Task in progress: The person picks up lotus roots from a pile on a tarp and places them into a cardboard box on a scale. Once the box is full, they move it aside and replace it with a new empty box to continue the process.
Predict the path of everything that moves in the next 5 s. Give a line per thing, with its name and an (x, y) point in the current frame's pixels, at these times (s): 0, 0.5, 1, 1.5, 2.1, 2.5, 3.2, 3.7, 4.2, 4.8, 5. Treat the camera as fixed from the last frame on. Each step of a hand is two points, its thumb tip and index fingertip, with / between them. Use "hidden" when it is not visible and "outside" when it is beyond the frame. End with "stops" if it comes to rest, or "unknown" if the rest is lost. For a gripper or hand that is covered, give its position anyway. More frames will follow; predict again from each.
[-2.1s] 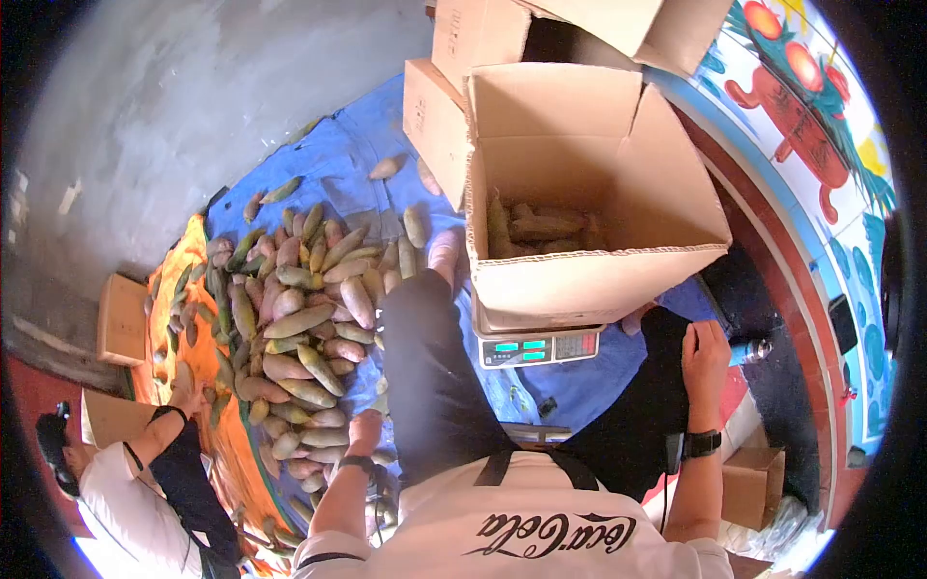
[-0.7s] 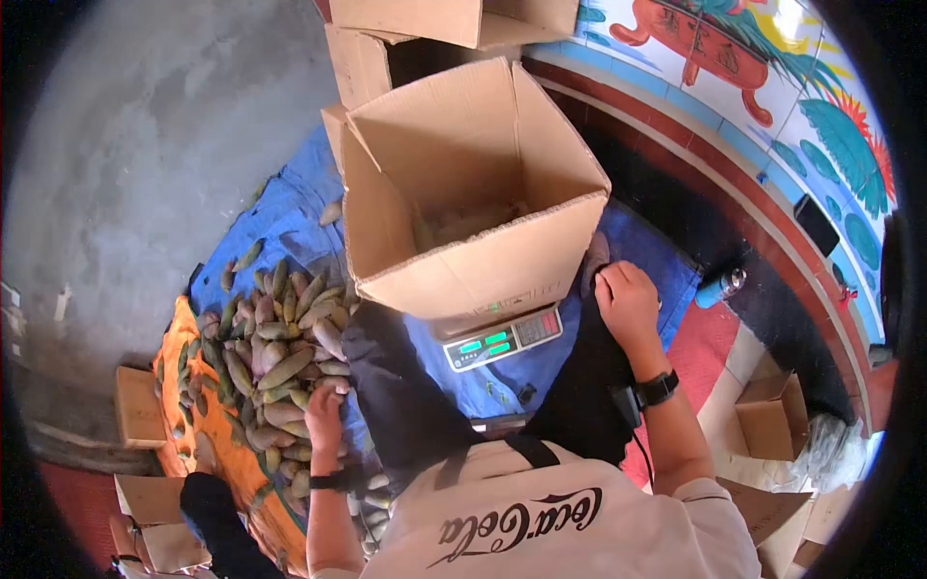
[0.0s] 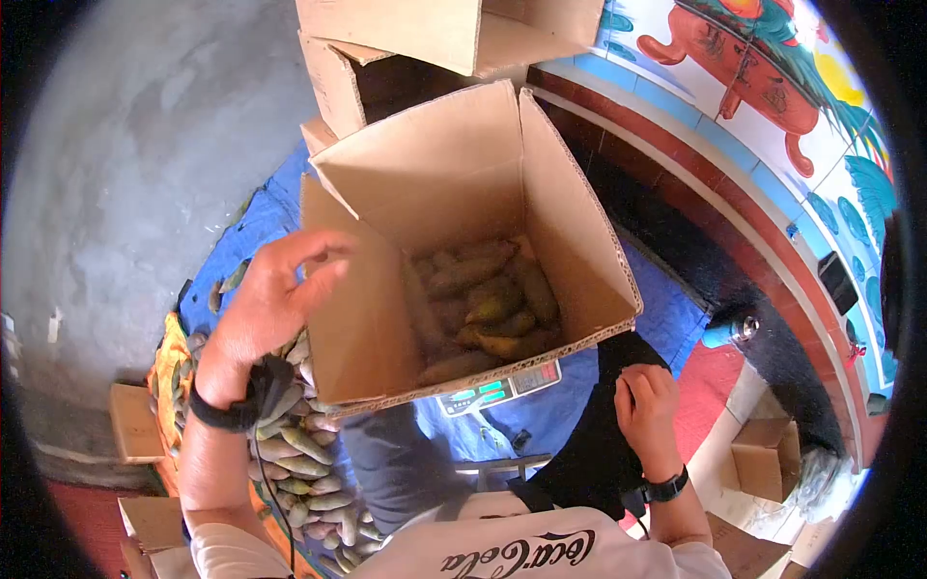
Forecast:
plump green root: (492, 307) (492, 307) (492, 307) (506, 296) (420, 228) (246, 282) (200, 372) hidden hidden hidden hidden
left hand: (339, 271)/(350, 253) (490, 247)/(480, 243) (488, 290)/(492, 277) (490, 306)/(492, 293) (393, 243)/(409, 202) (216, 318)/(214, 278) (209, 382)/(195, 360) (269, 338)/(261, 316) (341, 361)/(320, 287) (360, 357)/(342, 290) (335, 353)/(327, 291)
right hand: (621, 383)/(626, 381) (627, 389)/(633, 380) (641, 392)/(646, 383) (649, 389)/(652, 382) (641, 387)/(645, 380) (636, 379)/(635, 377) stops

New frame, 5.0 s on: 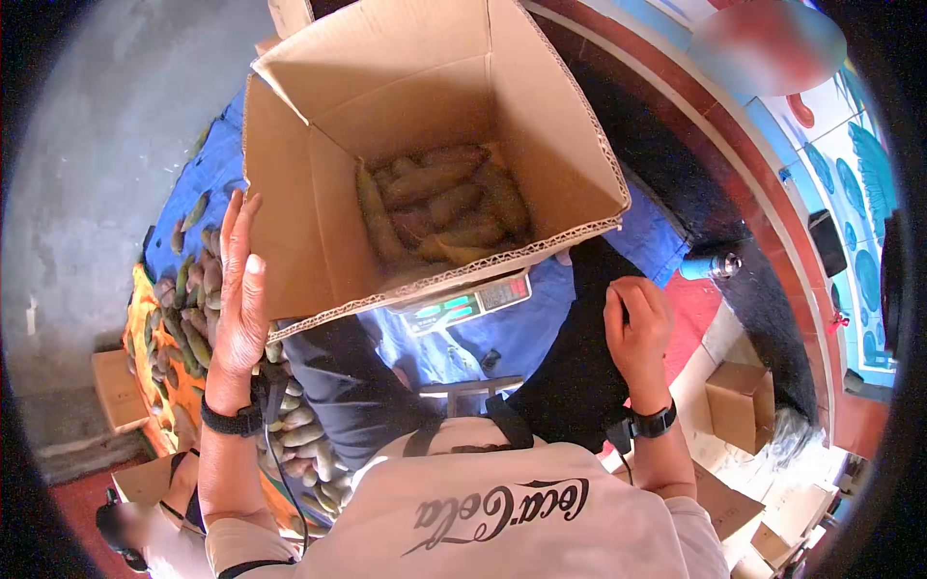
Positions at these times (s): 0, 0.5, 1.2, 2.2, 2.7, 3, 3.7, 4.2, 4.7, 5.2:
left hand: (260, 260)/(258, 194) (231, 292)/(214, 205) unknown
right hand: (612, 292)/(617, 291) (614, 292)/(618, 291) (615, 293)/(620, 292) (611, 293)/(615, 290) (602, 291)/(606, 289) (589, 290)/(594, 291) (649, 335)/(651, 335) (656, 231)/(663, 226) (580, 115)/(595, 122) (570, 129)/(565, 122)

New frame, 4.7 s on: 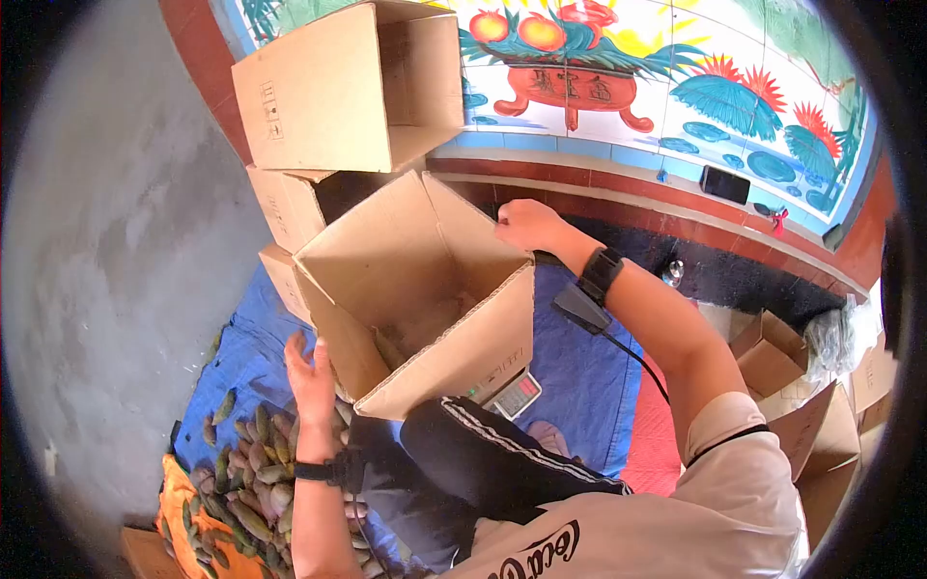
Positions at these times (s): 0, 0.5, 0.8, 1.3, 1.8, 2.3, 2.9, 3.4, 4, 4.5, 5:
open cardboard box filled with roots: (420, 301) (426, 315) (432, 313) (554, 299) (693, 341) (718, 375) (710, 370) stops
left hand: (318, 341)/(299, 332) (334, 348)/(332, 357) (323, 365)/(322, 369) (435, 306)/(424, 314) (616, 332)/(602, 338) (552, 316)/(548, 318) (389, 413)/(381, 409) (392, 413)/(380, 401) (397, 419)/(383, 405) (392, 429)/(375, 418) (394, 429)/(378, 420)
right hand: (497, 231)/(509, 232) (496, 243)/(494, 242) (536, 265)/(534, 265) (671, 305)/(674, 311) (779, 343)/(784, 350) (798, 356)/(801, 367) (812, 418)/(810, 433) (811, 435)/(810, 441) (686, 216)/(689, 213) (600, 313)/(602, 313) (626, 368)/(630, 366)

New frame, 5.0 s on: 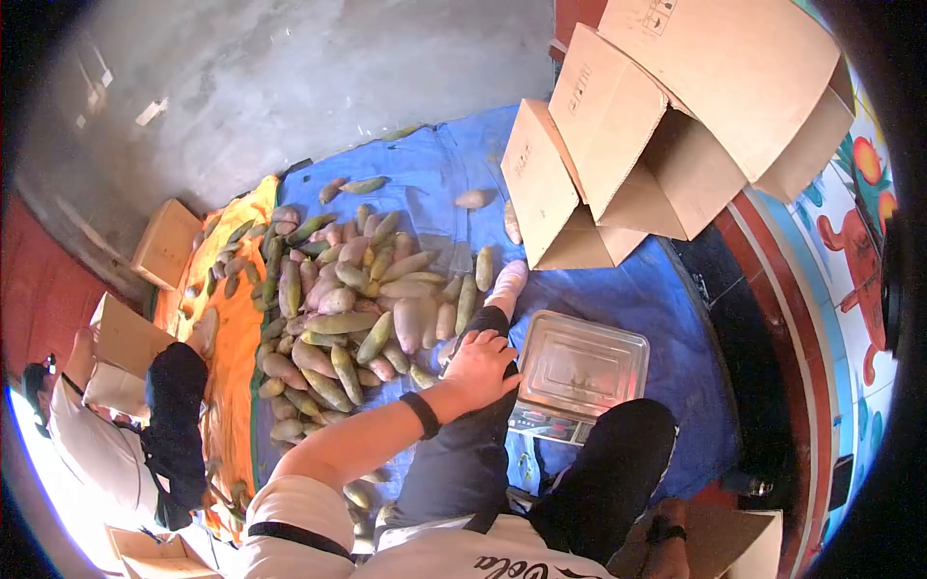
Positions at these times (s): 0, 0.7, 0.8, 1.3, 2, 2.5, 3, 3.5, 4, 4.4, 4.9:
open cardboard box filled with roots: (717, 543) (708, 552) (709, 560) outside stops
empty cardboard box with printed symbols: (739, 80) (739, 80) (739, 80) (739, 80) (739, 80) (739, 80) (730, 49) (774, 72) (868, 209) (852, 347) (776, 375)
right hand: (661, 501)/(664, 502) (650, 544)/(666, 532) (652, 555)/(667, 543) (644, 561)/(658, 554) (749, 378)/(752, 370) (794, 201)/(802, 190) (768, 141)/(766, 153) (827, 144)/(821, 143) unknown

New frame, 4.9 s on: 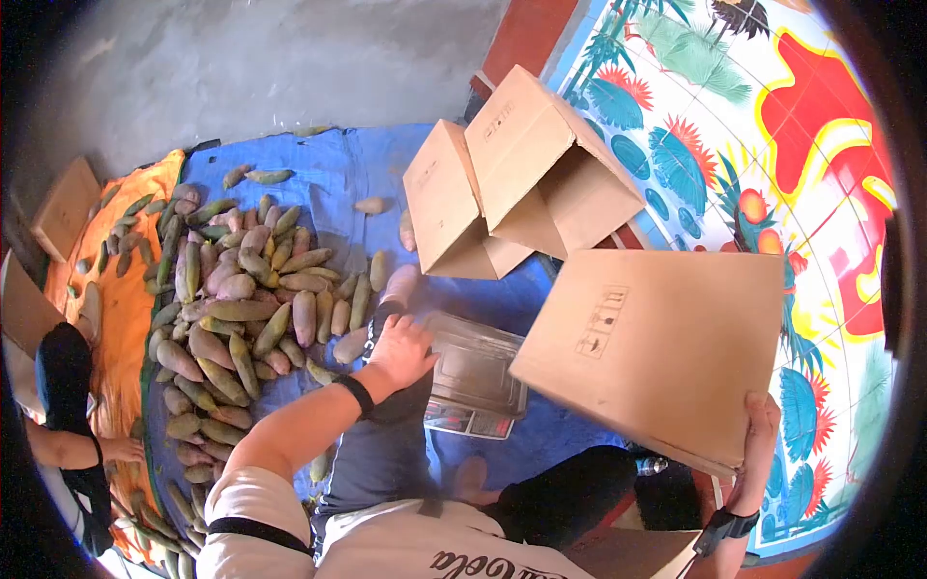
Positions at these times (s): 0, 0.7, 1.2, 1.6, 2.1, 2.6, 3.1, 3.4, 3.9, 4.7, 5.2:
empty cardboard box with printed symbols: (659, 355) (556, 333) (540, 318) (531, 309) (544, 311) (542, 310) (541, 309) (535, 313) (530, 303) stops
short green root: (320, 465) (320, 465) (320, 465) (320, 465) (320, 465) (320, 465) (320, 465) (320, 465) (322, 451) (286, 409) (267, 411)
left hand: (438, 357)/(429, 335) (434, 358)/(425, 341) (439, 362)/(430, 339) (437, 361)/(429, 339) (443, 360)/(434, 337) (430, 341)/(425, 309) (321, 423)/(315, 415) (318, 469)/(307, 462) (328, 466)/(313, 457) (289, 421)/(278, 416) (305, 430)/(299, 411)
right hand: (754, 396)/(742, 387) (648, 340)/(639, 351) (593, 298)/(578, 304) (564, 409)/(560, 361) (568, 381)/(595, 379) (567, 377)/(578, 362) (598, 390)/(612, 361) (595, 396)/(615, 385) (606, 411)/(621, 397) (615, 403)/(635, 377) (620, 404)/(643, 373)

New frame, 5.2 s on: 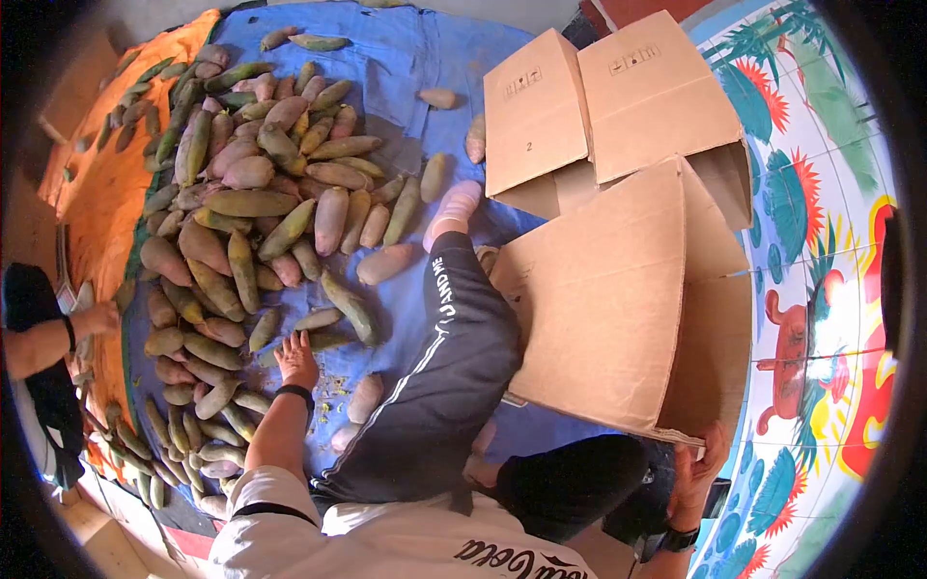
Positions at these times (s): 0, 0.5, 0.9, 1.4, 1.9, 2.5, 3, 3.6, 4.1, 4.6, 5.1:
empty cardboard box with printed symbols: (630, 304) (631, 302) (640, 305) (687, 362) (684, 371) (684, 371) (647, 357) (635, 344) (629, 341) (632, 339) (644, 343)
long tapered green root: (326, 342) (325, 357) (329, 338) (563, 494) (672, 531) (697, 417) hidden hidden hidden hidden hidden
olive-brown root: hidden hidden hidden hidden hidden (290, 470) (290, 470) (290, 470) (290, 470) (293, 456) (289, 414)
left hand: (306, 358)/(302, 333) (299, 364)/(300, 357) (326, 368)/(307, 351) (449, 412)/(465, 379) (573, 489)/(636, 488) (280, 415)/(270, 397) (277, 465)/(267, 446) (295, 464)/(289, 442) (288, 450)/(282, 442) (307, 451)/(296, 446) (305, 405)/(286, 382)
right hand: (674, 450)/(707, 427) (672, 451)/(707, 428) (669, 444)/(699, 424) (689, 503)/(718, 463) (672, 548)/(707, 530) (715, 419)/(715, 412) (723, 404)/(708, 410) stops

